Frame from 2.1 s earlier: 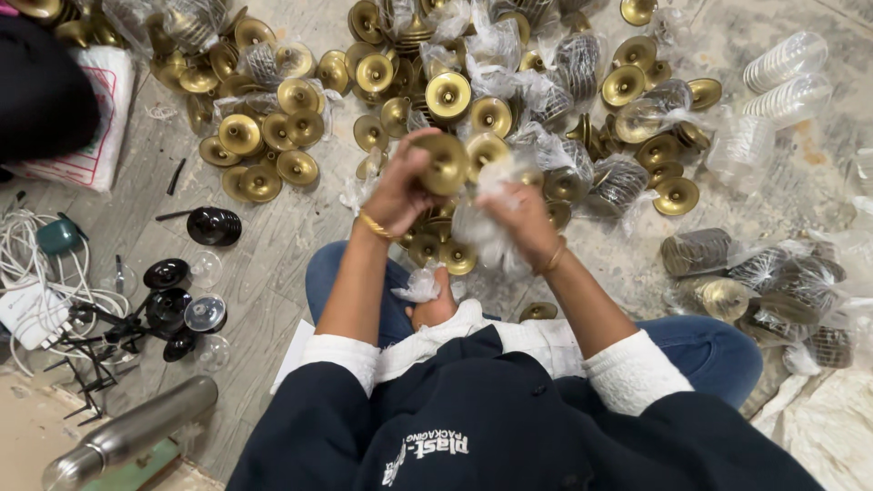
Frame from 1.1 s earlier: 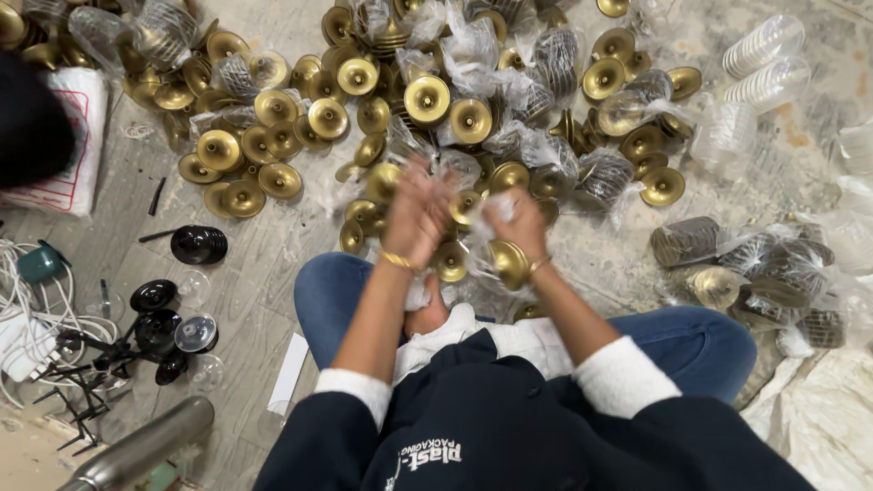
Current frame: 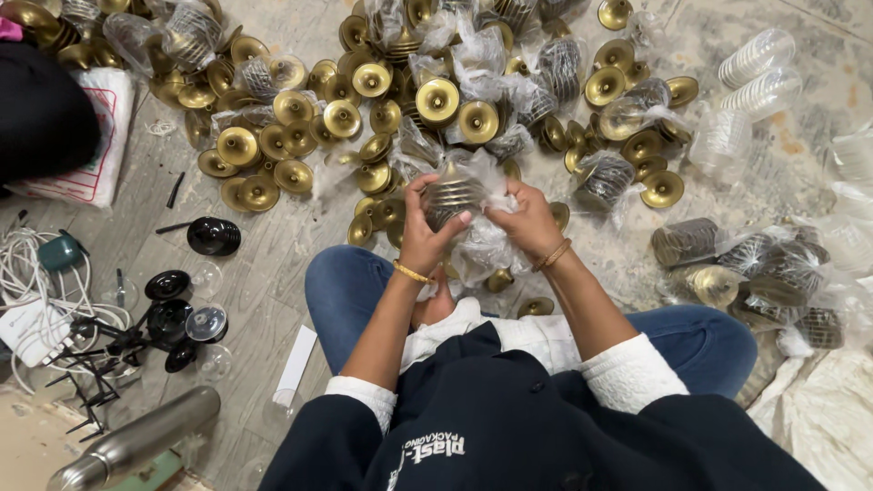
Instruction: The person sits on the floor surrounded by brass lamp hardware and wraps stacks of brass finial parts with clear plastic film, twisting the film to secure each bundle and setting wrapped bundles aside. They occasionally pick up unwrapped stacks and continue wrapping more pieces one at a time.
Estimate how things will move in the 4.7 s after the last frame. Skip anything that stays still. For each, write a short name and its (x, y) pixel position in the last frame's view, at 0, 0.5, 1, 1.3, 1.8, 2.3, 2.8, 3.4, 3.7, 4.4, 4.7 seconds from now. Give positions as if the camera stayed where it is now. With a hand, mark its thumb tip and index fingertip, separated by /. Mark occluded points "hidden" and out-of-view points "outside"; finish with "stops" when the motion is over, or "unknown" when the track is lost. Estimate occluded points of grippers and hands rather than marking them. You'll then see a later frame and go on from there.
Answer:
crumpled bunch of clear plastic film: (488, 239) (458, 255) (455, 257) (450, 259) (459, 256) (476, 244) (571, 238) (518, 226) (485, 222) (491, 217) (518, 257)
bagged stack of brass discs: (452, 199) (429, 221) (431, 215) (432, 220) (432, 225) (459, 180) hidden hidden hidden hidden hidden
bagged stack of brass discs: hidden hidden hidden hidden hidden hidden hidden (411, 121) (440, 163) (468, 179) (470, 184)
left hand: (468, 219)/(438, 178) (435, 240)/(409, 210) (424, 224)/(406, 186) (441, 223)/(428, 193) (411, 216)/(421, 207) (411, 201)/(420, 191) (406, 160)/(411, 136) (374, 106)/(382, 118) (418, 128)/(422, 149) (471, 200)/(462, 148) (442, 194)/(442, 164)
right hand: (485, 210)/(487, 195) (460, 212)/(462, 193) (457, 211)/(461, 192) (443, 221)/(455, 206) (467, 223)/(466, 211) (468, 230)/(457, 211) (579, 208)/(580, 195) (507, 195)/(516, 161) (460, 193)/(465, 137) (494, 175)/(493, 166) (483, 213)/(488, 175)

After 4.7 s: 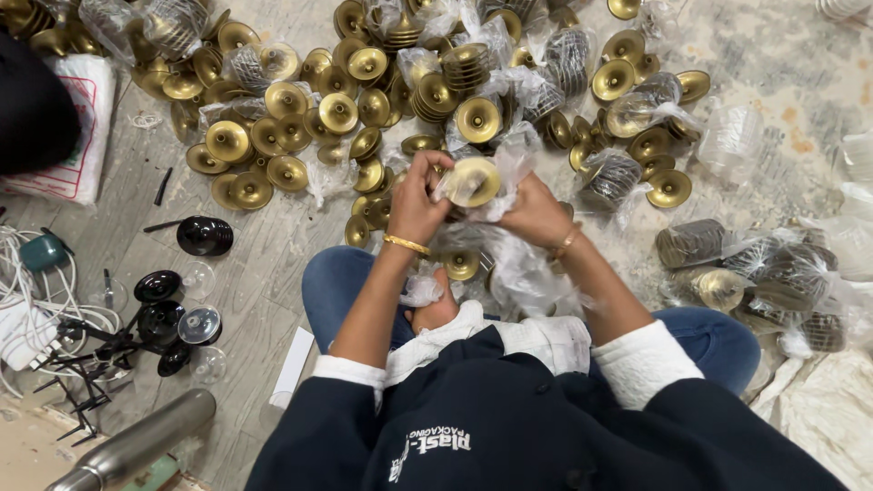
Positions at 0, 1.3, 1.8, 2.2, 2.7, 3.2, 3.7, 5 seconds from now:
crumpled bunch of clear plastic film: (521, 259) (470, 213) (494, 222) (489, 202) (495, 260) (614, 287) (540, 217) (538, 248)
bagged stack of brass discs: (473, 184) (435, 188) (458, 204) (451, 204) (442, 205) stops
small bag of brass discs: hidden hidden hidden hidden hidden hidden (523, 195) (516, 214)
left hand: (444, 195)/(444, 163) (420, 173)/(421, 155) (416, 182)/(415, 169) (460, 171)/(463, 154) (478, 222)/(503, 228) (418, 172)/(402, 141) (348, 132)/(353, 129) (500, 221)/(511, 207)
right hand: (486, 213)/(491, 173) (457, 181)/(473, 161) (472, 189)/(474, 172) (492, 158)/(500, 144) (486, 288)/(471, 259) (612, 263)/(622, 271) (546, 190)/(552, 189) (542, 211)/(546, 209)

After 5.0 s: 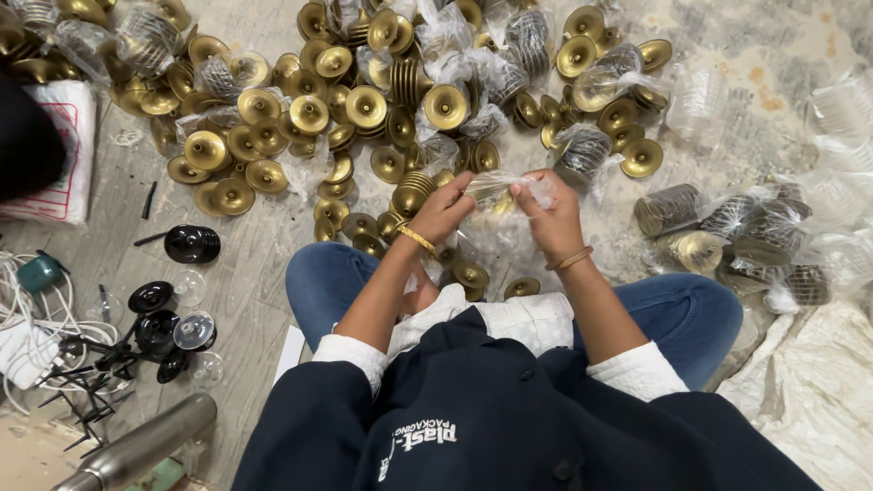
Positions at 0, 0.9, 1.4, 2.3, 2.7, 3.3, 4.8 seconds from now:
crumpled bunch of clear plastic film: (516, 225) (466, 181) (462, 142) (483, 172) (570, 181) (403, 268) (562, 183)
small bag of brass discs: (491, 194) (455, 161) hidden hidden hidden hidden hidden
few brass discs in plastic: hidden hidden hidden (436, 207) (306, 159) hidden hidden
small scrap of plastic film: (397, 276) (397, 276) (397, 276) (397, 276) (397, 276) (392, 251) hidden
left hand: (476, 202)/(487, 188) (409, 150)/(407, 135) (393, 105)/(393, 86) (418, 178)/(442, 182) (318, 169)/(305, 154) (383, 272)/(388, 253) (427, 149)/(426, 131)
right hand: (516, 188)/(520, 187) (487, 162)/(489, 151) (455, 165)/(450, 155) (511, 149)/(500, 152) (592, 179)/(587, 178) (402, 293)/(407, 272) (560, 161)/(592, 176)

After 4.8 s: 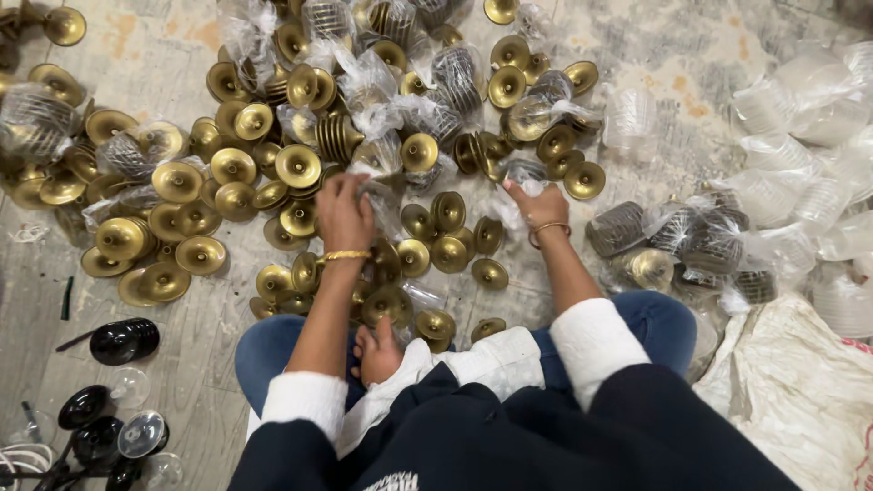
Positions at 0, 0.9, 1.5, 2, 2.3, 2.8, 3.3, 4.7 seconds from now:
crumpled bunch of clear plastic film: (514, 205) (476, 190) (477, 257) (477, 257) (484, 309) (481, 283) (480, 319) (519, 223)
wrapped stack of brass discs: (525, 175) (472, 171) (440, 243) (443, 326) (411, 314) (427, 313) (432, 345) hidden
left hand: (371, 197)/(366, 179) (417, 314)/(419, 298) (457, 248)/(419, 203) (415, 334)/(425, 285) (386, 309)/(395, 265) (408, 306)/(414, 272) (407, 341)/(430, 299) (392, 92)/(376, 44)
right hand: (509, 184)/(542, 193) (485, 184)/(499, 163) (473, 231)/(484, 222) (467, 246)/(472, 236) (475, 278)/(460, 255) (467, 270)/(471, 259) (468, 283)/(475, 266) (527, 223)/(527, 207)

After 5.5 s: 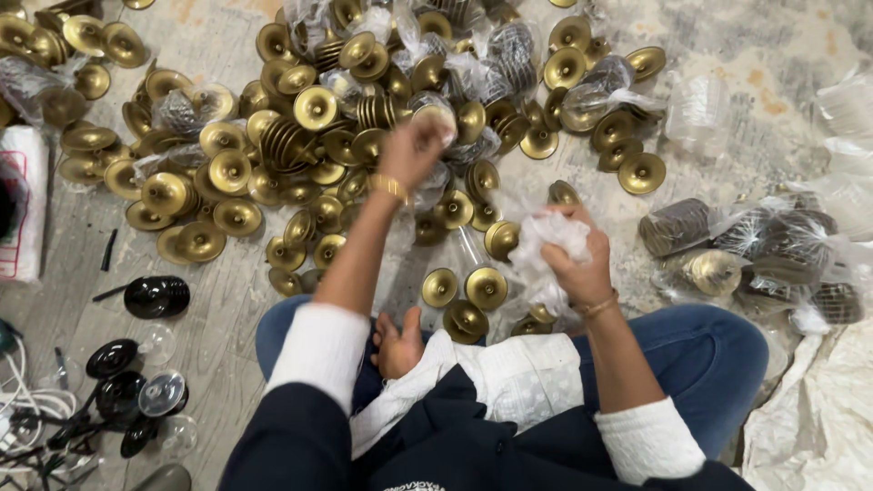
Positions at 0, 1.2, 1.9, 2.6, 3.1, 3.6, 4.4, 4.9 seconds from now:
crumpled bunch of clear plastic film: (548, 259) (481, 236) (554, 294) (506, 358) (519, 340) (563, 332) (745, 418) (732, 352)
tall wrapped stack of brass discs: hidden (451, 171) (421, 201) (418, 201) (483, 201) (533, 219) (736, 130) (736, 130)
left hand: (448, 127)/(454, 123) (448, 208)/(446, 201) (358, 209)/(426, 187) (435, 214)/(462, 191) (450, 212)/(451, 198) (443, 213)/(461, 212) (481, 272)/(472, 248) (629, 297)/(638, 207)
right hand: (547, 249)/(548, 220) (467, 212)/(496, 160) (558, 226)/(544, 216) (483, 317)/(483, 291) (484, 302)/(532, 229) (581, 258)/(547, 218) (753, 390)/(819, 385) (735, 353)/(808, 344)

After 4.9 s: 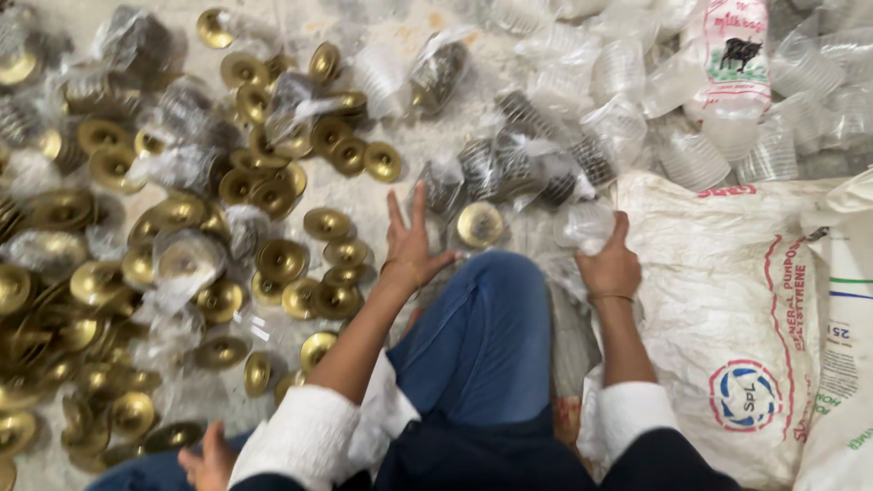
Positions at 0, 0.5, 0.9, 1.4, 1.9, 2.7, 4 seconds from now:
crumpled bunch of clear plastic film: (573, 252) (588, 250) (622, 143) (622, 66) (658, 123) (525, 235) (377, 299)
wrapped stack of clear plastic cups: (382, 79) (382, 79) (382, 79) (376, 87) outside hidden hidden
left hand: (460, 259)/(413, 181) (448, 251)/(431, 183) (397, 115)/(387, 22) (375, 130)/(357, 53) outside (175, 383)/(158, 361) (219, 324)/(189, 305)
right hand: (575, 252)/(619, 213) (576, 256)/(617, 211) (618, 148)/(637, 91) (627, 71)/(627, 22) (677, 87)/(706, 74) (512, 211)/(496, 197) (335, 277)/(327, 248)

